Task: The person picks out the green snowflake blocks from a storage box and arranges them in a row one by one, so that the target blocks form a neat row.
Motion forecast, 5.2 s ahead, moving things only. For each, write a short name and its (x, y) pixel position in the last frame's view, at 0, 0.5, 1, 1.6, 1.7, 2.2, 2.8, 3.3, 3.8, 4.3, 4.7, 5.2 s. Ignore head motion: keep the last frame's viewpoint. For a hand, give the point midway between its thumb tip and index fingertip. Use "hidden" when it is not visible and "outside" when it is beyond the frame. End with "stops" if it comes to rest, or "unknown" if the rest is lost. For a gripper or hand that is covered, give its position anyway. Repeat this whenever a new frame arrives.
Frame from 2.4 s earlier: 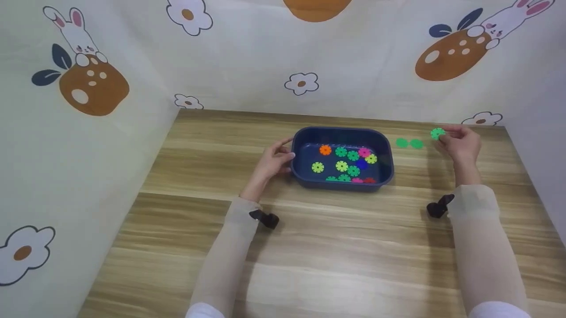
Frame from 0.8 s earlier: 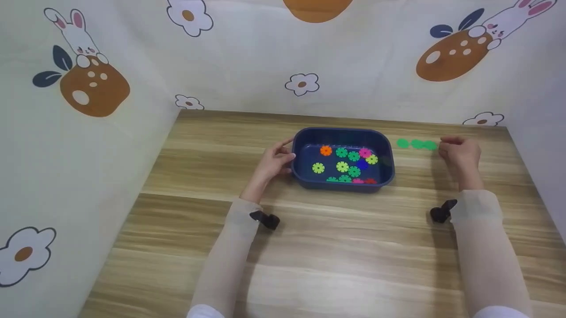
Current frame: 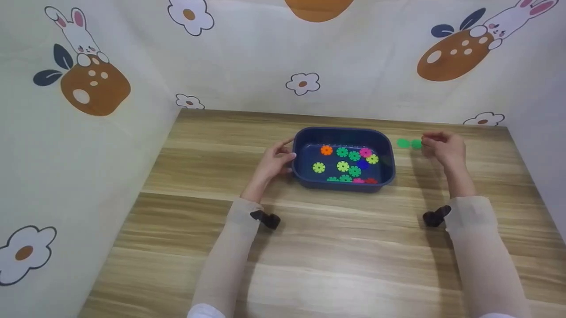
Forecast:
green snowflake block: (355, 171) (355, 171) (355, 171) (355, 171) (355, 171) hidden hidden (339, 177) (339, 170) (345, 153) (354, 144) (367, 139)
right hand: (419, 139) (405, 137) (388, 135) (352, 149) (348, 152) (341, 175) (337, 184) (336, 179) (338, 169) (347, 152) (356, 144) (368, 138)

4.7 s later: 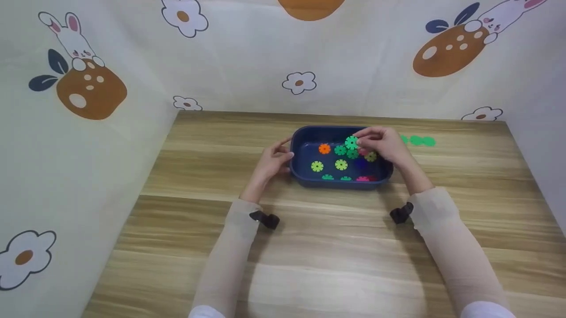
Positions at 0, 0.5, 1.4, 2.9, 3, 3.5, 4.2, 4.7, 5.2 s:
green snowflake block: (352, 142) (364, 136) (397, 127) (447, 140) (447, 141) (442, 142) stops
right hand: (353, 142) (366, 135) (398, 127) (447, 142) (446, 142) (445, 143) (420, 127) (366, 146) (344, 180)

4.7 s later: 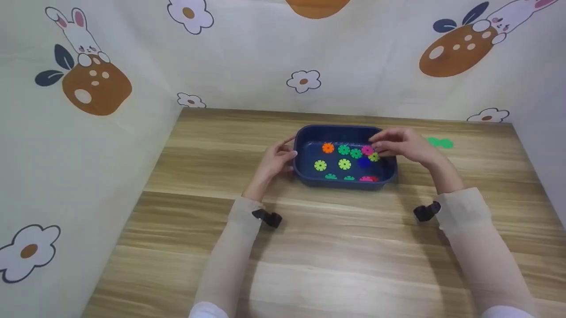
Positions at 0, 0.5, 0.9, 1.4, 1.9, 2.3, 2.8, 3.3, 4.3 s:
green snowflake block: (331, 177) (331, 177) (331, 177) (331, 177) (331, 177) (331, 177) (330, 174) (328, 173) (363, 132)
right hand: (370, 146) (347, 179) (344, 188) (342, 184) (336, 175) (327, 181) (327, 177) (325, 174) (362, 131)

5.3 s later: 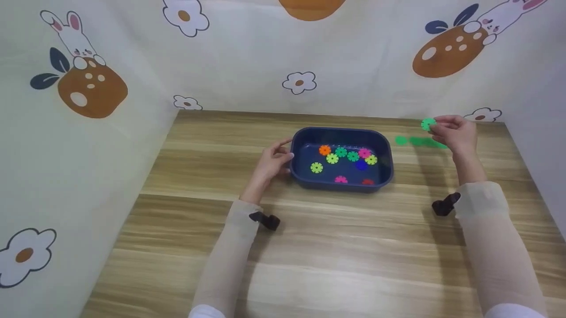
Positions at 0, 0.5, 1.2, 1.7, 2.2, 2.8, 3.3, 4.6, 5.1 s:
green snowflake block: (428, 125) (451, 131) (455, 143) stops
right hand: (429, 126) (450, 134) (456, 145) (455, 147) (455, 145) (423, 125) (373, 125) (336, 157) (335, 161)

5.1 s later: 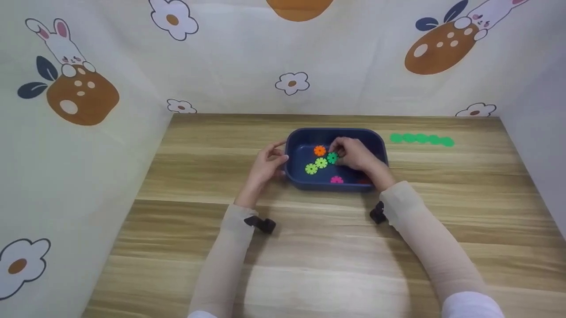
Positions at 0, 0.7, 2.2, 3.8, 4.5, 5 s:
green snowflake block: (333, 158) (329, 155) (380, 124) hidden (461, 143) (458, 143)
right hand: (330, 161) (328, 153) (381, 122) unknown

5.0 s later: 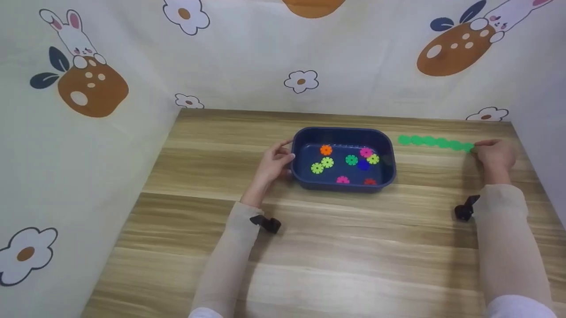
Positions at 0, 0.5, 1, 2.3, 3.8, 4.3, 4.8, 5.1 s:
green snowflake block: (351, 160) (351, 160) (351, 160) (351, 160) (339, 160) (336, 159) (343, 151) (358, 143)
right hand: (475, 149) (467, 141) (435, 127) (349, 145) (335, 163) (335, 160) (340, 150) (355, 141)

